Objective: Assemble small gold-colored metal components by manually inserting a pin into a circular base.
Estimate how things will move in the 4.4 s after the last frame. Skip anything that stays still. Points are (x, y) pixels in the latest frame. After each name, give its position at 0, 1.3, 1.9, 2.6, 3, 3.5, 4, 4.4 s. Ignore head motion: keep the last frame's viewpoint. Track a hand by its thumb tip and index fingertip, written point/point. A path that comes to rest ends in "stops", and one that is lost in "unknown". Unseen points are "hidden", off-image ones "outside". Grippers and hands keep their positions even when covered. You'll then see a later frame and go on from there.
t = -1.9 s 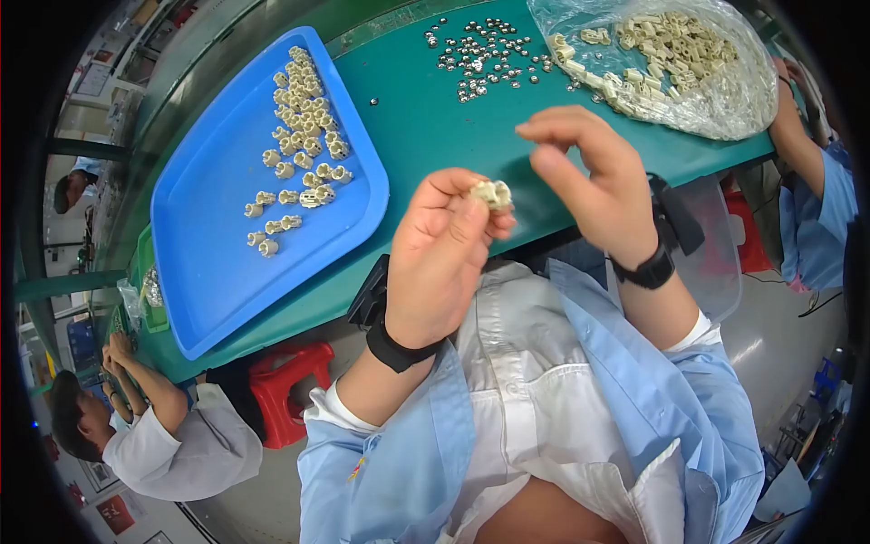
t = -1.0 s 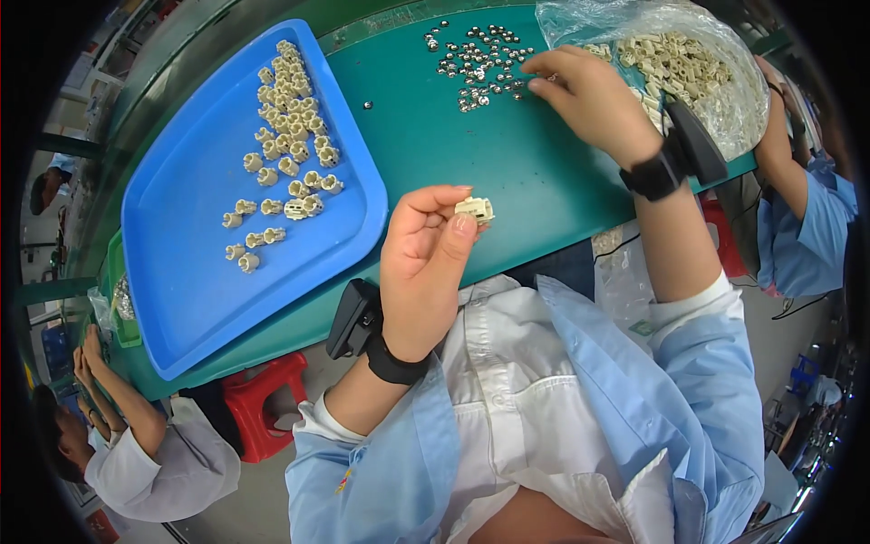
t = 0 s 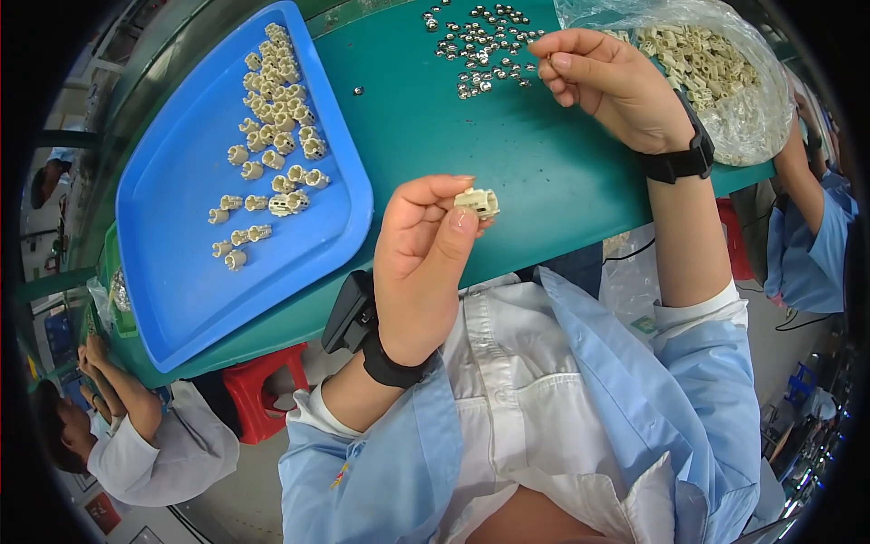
cream plastic cylindrical base: (477, 204) (472, 202) (470, 202) (467, 210) (462, 210) (459, 93) (224, 180) (225, 183)
small silver metal disc: (542, 58) (553, 26) (491, 190) hidden hidden hidden hidden hidden
left hand: (462, 215)/(465, 182) (454, 210)/(460, 182) (449, 209)/(460, 180) (455, 224)/(458, 189) (440, 217)/(451, 185) (458, 209)/(463, 180) (508, 220)/(502, 194) (508, 225)/(496, 207)
right hand: (562, 59)/(532, 49) (572, 44)/(564, 37) (509, 194)/(495, 181) (491, 216)/(486, 201) (478, 232)/(473, 204) (465, 106)/(428, 75) (226, 174)/(224, 164) (221, 179)/(224, 170)

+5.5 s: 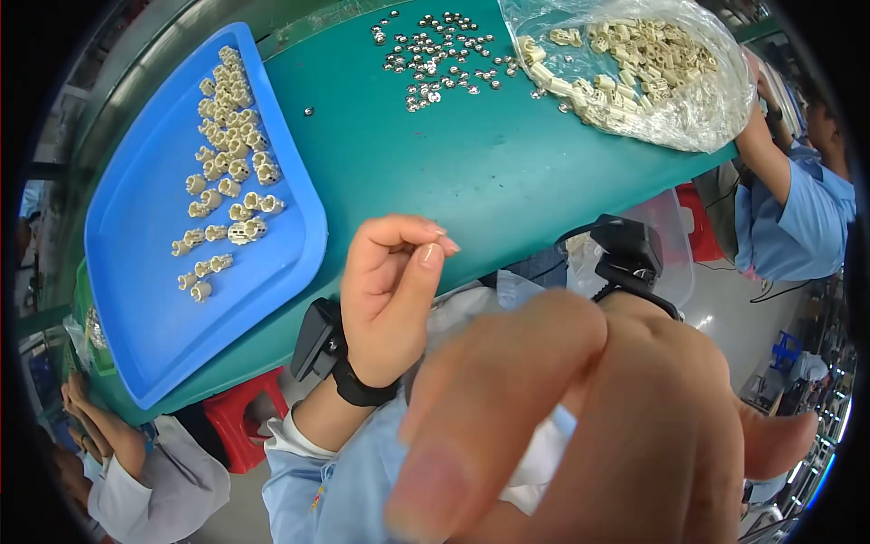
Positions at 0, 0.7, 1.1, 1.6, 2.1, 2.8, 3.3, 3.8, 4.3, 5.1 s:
cream plastic cylindrical base: hidden hidden hidden (512, 178) (427, 246) (429, 241) stops
small silver metal disc: hidden hidden hidden hidden hidden hidden (470, 88) (503, 50) (499, 60) (431, 218)
left hand: (438, 254)/(437, 233) (439, 263)/(438, 250) (439, 257)/(441, 243) (436, 246)/(435, 221) (407, 245)/(414, 222) (405, 241)/(418, 232) (405, 239)/(418, 230) (405, 245)/(416, 221) (400, 239)/(414, 220) (395, 227)/(410, 212)
right hand: (747, 388)/(605, 357) (494, 159)/(460, 130) (608, 87)/(604, 71) (516, 195)/(517, 165) (490, 90)/(491, 68) (489, 82)/(495, 75) (481, 85)/(487, 76) (515, 49)/(504, 48) (521, 50)/(508, 43) (448, 222)/(435, 209)

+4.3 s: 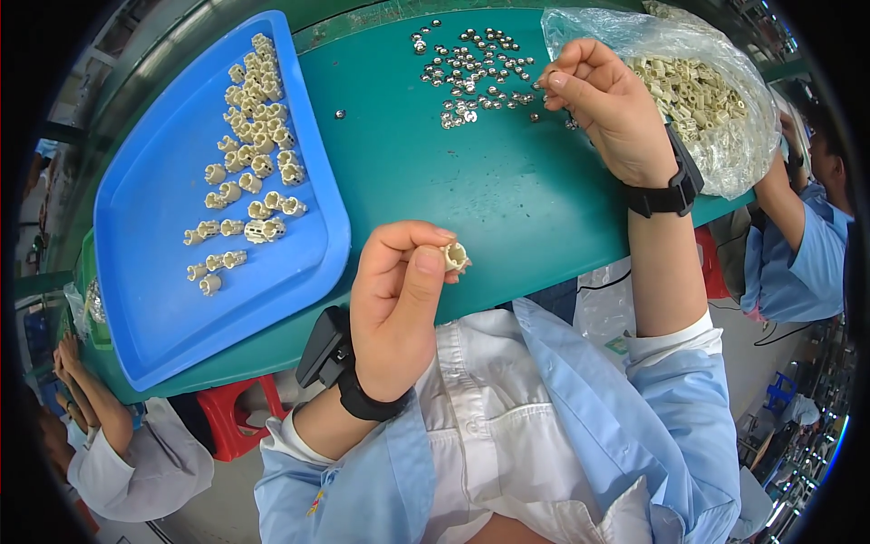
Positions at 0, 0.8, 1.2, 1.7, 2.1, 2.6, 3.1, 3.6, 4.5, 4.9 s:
cream plastic cylindrical base: (454, 256) (455, 258) (455, 268) (450, 269) (449, 272) (444, 277) (423, 266) (428, 262) (435, 280) (425, 270)
small silver metal disc: (540, 83) (461, 240) (462, 258) hidden hidden hidden hidden hidden hidden hidden
left hand: (428, 258)/(443, 239) (425, 246)/(440, 231) (432, 261)/(431, 246) (434, 265)/(429, 256) (441, 268)/(429, 258) (429, 272)/(427, 263) (392, 249)/(412, 238) (403, 251)/(410, 241) (409, 272)/(413, 260) (381, 245)/(406, 217)
right hand: (563, 75)/(551, 66) (479, 246)/(467, 232) (476, 264)/(472, 248) (465, 274)/(469, 257) (465, 264)/(476, 255) (450, 279)/(463, 263) (446, 271)/(453, 258) (448, 260)/(450, 253) (444, 286)/(451, 269) (441, 291)/(430, 257)

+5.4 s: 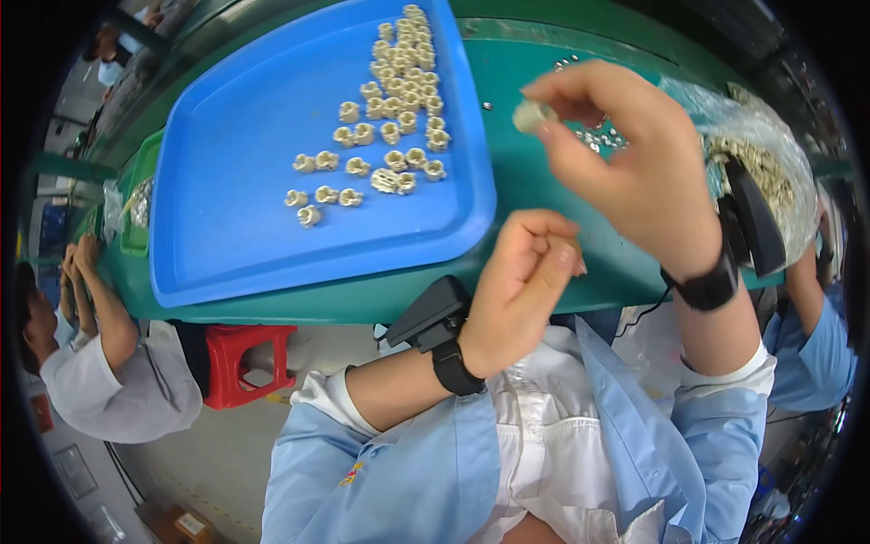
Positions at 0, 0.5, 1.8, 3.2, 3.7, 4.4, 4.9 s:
cream plastic cylindrical base: (531, 117) (354, 109) (373, 118) stops
small silver metal disc: hidden hidden (631, 164) (684, 131) hidden hidden hidden
left hand: (558, 245)/(563, 222) (543, 284)/(547, 272) (560, 280)/(565, 270) (583, 273)/(583, 264) (584, 276)/(584, 266) (581, 275)/(582, 265) (580, 274)/(588, 236)
right hand: (550, 137)/(545, 103) (368, 97)/(361, 89) (644, 165)/(646, 157) (692, 136)/(687, 129) (697, 145)/(694, 130) (705, 150)/(701, 142) (619, 265)/(611, 261)

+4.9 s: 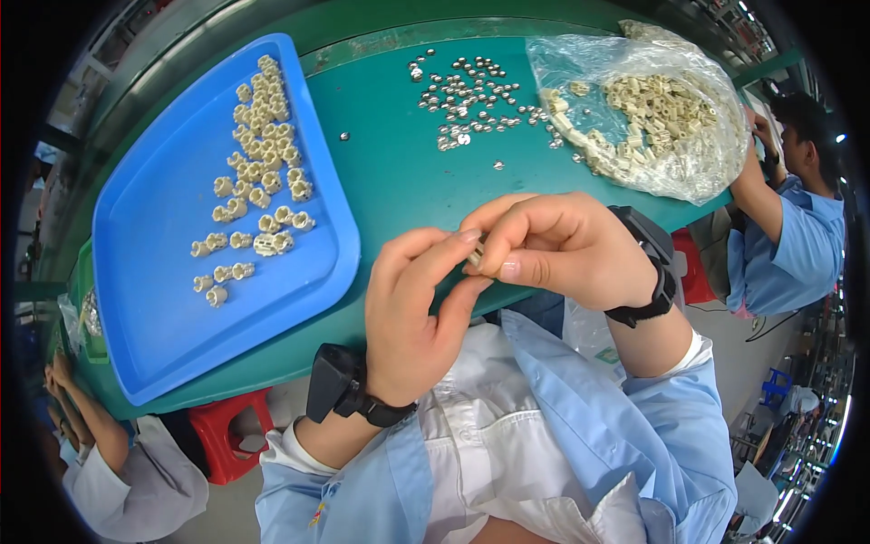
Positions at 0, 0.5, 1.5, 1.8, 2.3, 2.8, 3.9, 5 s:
cream plastic cylindrical base: (476, 254) (451, 271) (437, 269) (441, 272) (425, 269) (418, 236) hidden hidden
left hand: (477, 280)/(465, 242) (468, 273)/(450, 249) (429, 279)/(436, 244) (433, 277)/(441, 249) (402, 272)/(422, 245) (410, 268)/(403, 223) (473, 286)/(470, 254) (453, 284)/(452, 258)
right hand: (507, 263)/(496, 261) (474, 272)/(459, 263) (462, 266)/(456, 248) (464, 271)/(460, 254) (444, 290)/(445, 257) (427, 244)/(411, 207) (489, 61)/(484, 54) (600, 97)/(600, 83)

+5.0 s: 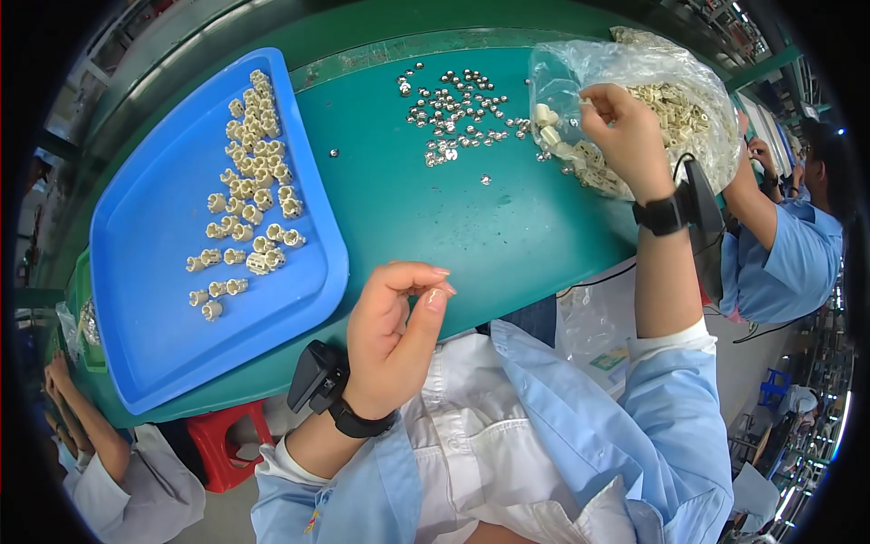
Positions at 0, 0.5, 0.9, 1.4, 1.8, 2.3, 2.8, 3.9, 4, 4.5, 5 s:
cream plastic cylindrical base: (593, 106) (435, 284) (429, 276) (435, 281) (433, 282) (430, 280) (417, 272) (403, 281) (404, 281) (334, 171) (270, 207)
small silver metal disc: hidden hidden hidden (505, 136) (501, 134) (516, 122) (465, 234) hidden hidden hidden hidden
left hand: (438, 298)/(437, 273) (428, 294)/(417, 259) (428, 294)/(424, 260) (432, 296)/(428, 266) (431, 299)/(424, 268) (429, 295)/(421, 265) (400, 280)/(409, 254) (385, 286)/(388, 260) (386, 288)/(396, 260) (408, 282)/(404, 248) (444, 288)/(445, 265)
right hand: (587, 108)/(588, 93) (453, 286)/(445, 263) (510, 125)/(507, 114) (514, 126)/(512, 121) (515, 128)/(510, 118) (529, 120)/(515, 114) (481, 229)/(466, 214) (420, 299)/(419, 268) (418, 300)/(418, 265) (361, 181)/(341, 148) (281, 206)/(269, 191)

